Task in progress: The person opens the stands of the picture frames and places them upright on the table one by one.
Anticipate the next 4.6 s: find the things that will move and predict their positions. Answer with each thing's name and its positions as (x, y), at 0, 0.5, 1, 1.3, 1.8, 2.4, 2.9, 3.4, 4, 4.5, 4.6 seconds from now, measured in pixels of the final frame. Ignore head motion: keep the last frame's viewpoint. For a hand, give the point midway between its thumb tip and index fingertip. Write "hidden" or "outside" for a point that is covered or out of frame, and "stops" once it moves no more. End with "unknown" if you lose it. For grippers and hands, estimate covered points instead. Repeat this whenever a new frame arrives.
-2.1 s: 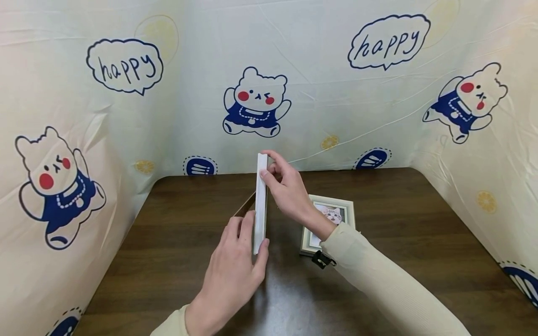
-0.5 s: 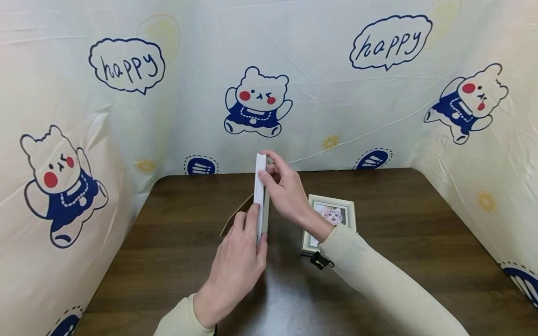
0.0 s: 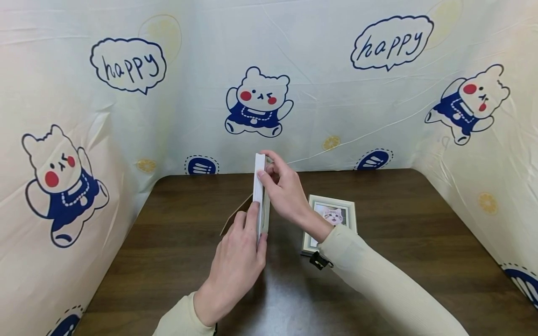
left hand: (256, 220) (255, 221) (253, 221) (251, 219) (250, 218) (246, 217) (244, 217) (244, 217) (241, 217) (235, 215) (234, 215)
right hand: (250, 162) (250, 163) (248, 165) (247, 165) (246, 165) (243, 166) (241, 168) (239, 167) (237, 167) (244, 168) (249, 168)

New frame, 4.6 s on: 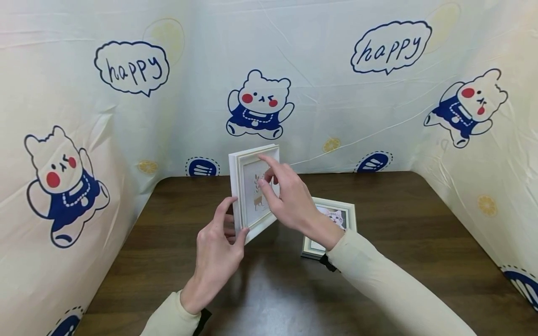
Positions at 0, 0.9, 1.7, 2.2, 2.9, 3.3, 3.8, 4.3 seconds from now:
left hand: (235, 216) (228, 212) (225, 208) (224, 207) (220, 209) (218, 210) stops
right hand: (251, 169) (273, 171) (274, 171) (277, 173) (276, 180) (275, 183) (273, 185) (271, 188)

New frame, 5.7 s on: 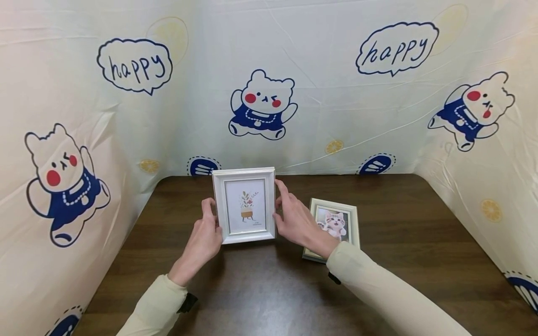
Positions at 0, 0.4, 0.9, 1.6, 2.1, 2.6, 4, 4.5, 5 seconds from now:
left hand: (209, 215) (209, 216) (210, 216) (210, 217) (209, 218) (209, 220) (205, 223) (206, 219) (227, 222)
right hand: (266, 198) (264, 198) (265, 200) (266, 201) (266, 202) (266, 204) (270, 205) (275, 205) (282, 209)

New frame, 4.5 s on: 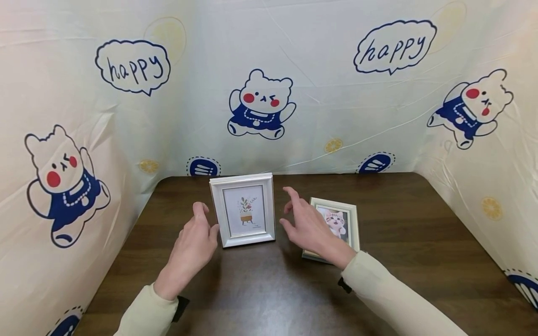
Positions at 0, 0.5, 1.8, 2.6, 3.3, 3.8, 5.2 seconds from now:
left hand: (205, 219) (226, 222) (271, 237) (282, 246) (291, 245) (296, 242) (298, 251)
right hand: (274, 204) (281, 208) (301, 220) (325, 225) (342, 230) (349, 231) (349, 231)

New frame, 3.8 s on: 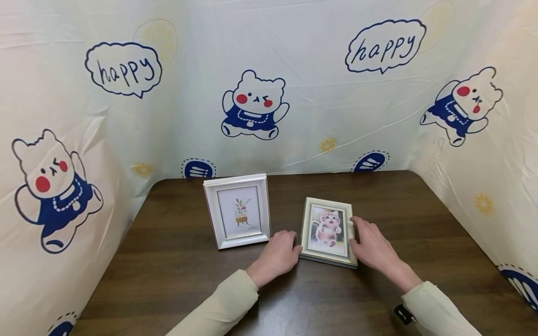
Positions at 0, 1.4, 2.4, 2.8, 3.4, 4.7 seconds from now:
left hand: (291, 242) (293, 251) (293, 252) (292, 253) (291, 252) (295, 252)

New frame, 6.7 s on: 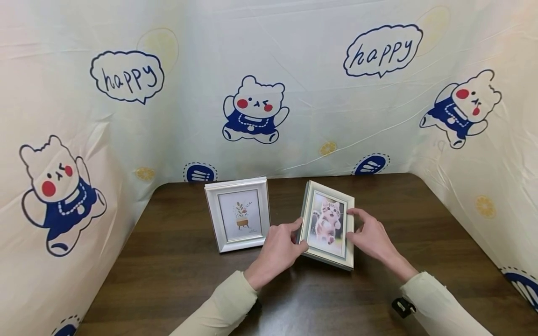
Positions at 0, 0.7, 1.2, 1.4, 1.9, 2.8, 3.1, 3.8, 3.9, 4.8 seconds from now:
blue-edged picture frame with kitten photo: (327, 225) (326, 223) (326, 223) (326, 223) (326, 222) (325, 218) (324, 216) (323, 212) (322, 212) (319, 209)
right hand: (341, 223) (339, 222) (337, 223) (337, 222) (337, 221) (333, 217) (334, 214) (338, 200) (334, 198) (316, 187)

